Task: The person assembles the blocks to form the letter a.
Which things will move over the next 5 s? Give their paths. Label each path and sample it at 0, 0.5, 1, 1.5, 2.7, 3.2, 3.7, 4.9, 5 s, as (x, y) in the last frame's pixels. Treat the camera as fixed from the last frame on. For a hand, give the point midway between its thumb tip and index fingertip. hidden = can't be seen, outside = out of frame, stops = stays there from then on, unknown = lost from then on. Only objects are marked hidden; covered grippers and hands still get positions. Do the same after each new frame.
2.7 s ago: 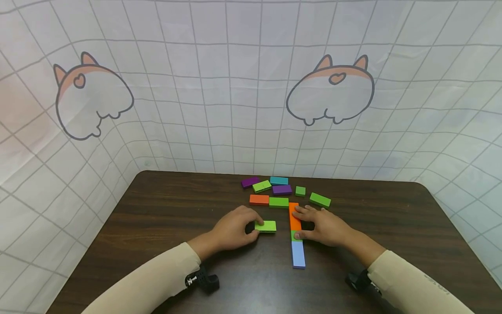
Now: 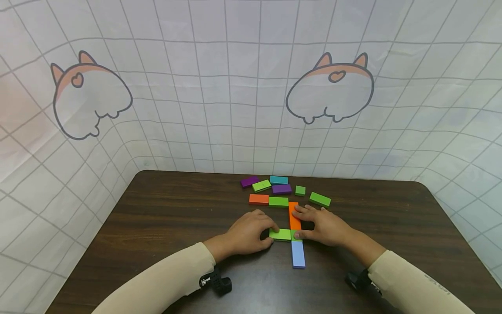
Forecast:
magenta-purple rectangular block: (249, 181) (249, 181) (249, 181) (249, 181) (244, 184) (242, 184) (239, 191) (239, 205) (241, 207)
left hand: (274, 232) (271, 220) (258, 199) (252, 192) (242, 189) (241, 189) (236, 193) (237, 205) (238, 206)

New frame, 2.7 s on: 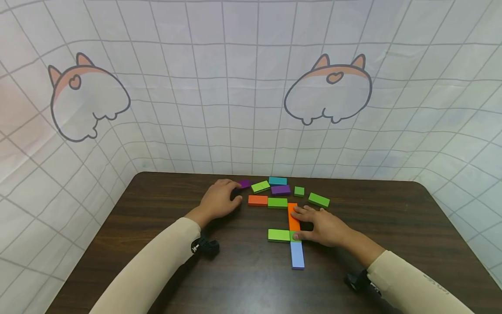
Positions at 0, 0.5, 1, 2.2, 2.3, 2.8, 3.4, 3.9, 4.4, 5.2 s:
magenta-purple rectangular block: (242, 185) (241, 186) (238, 192) (238, 206) (239, 209) (246, 217) (250, 225) (254, 231) (256, 234) (257, 234)
left hand: (241, 190) (239, 190) (234, 194) (236, 206) (237, 208) (244, 217) (248, 224) (252, 230) (254, 233) (256, 233)

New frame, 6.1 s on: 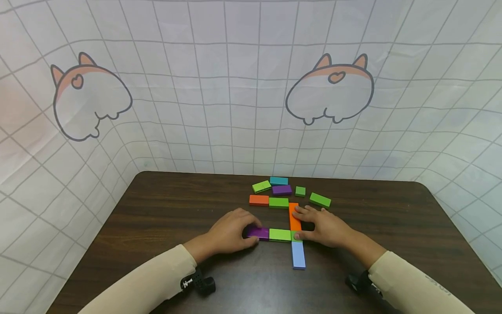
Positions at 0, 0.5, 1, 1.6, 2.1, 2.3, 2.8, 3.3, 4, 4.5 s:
lime green rectangular block: (262, 187) (262, 187) (262, 187) (262, 186) (260, 187) (255, 187) (247, 188) (241, 190) (237, 194) (237, 194)
left hand: (258, 230) (255, 210) (255, 198) (257, 193) (256, 193) (252, 193) (245, 193) (239, 194) stops

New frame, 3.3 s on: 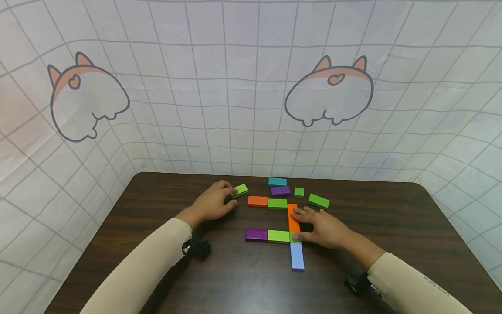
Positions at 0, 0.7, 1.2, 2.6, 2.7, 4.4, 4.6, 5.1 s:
lime green rectangular block: (239, 191) (236, 195) (236, 195) (236, 223) (236, 225) (239, 246) stops
left hand: (238, 196) (233, 198) (235, 196) (238, 223) (238, 224) (242, 245) (242, 245) (243, 240)

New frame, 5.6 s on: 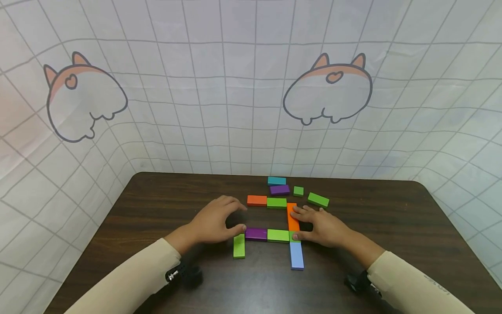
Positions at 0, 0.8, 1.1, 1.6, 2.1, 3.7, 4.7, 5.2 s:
violet rectangular block: (279, 189) (279, 189) (279, 189) (279, 189) (280, 190) (249, 188) (232, 194) (232, 197)
left hand: (245, 217) (258, 198) (264, 198) (272, 198) (273, 199) (245, 196) (232, 198) (232, 197)

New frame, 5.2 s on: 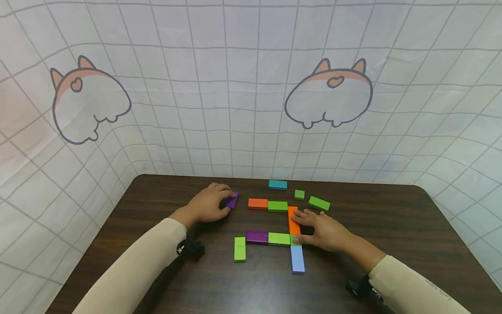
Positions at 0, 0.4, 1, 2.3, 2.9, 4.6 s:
violet rectangular block: (233, 200) (234, 202) (237, 207) (246, 250) (247, 265) (247, 276)
left hand: (233, 200) (233, 202) (236, 207) (244, 252) (244, 265) (242, 272)

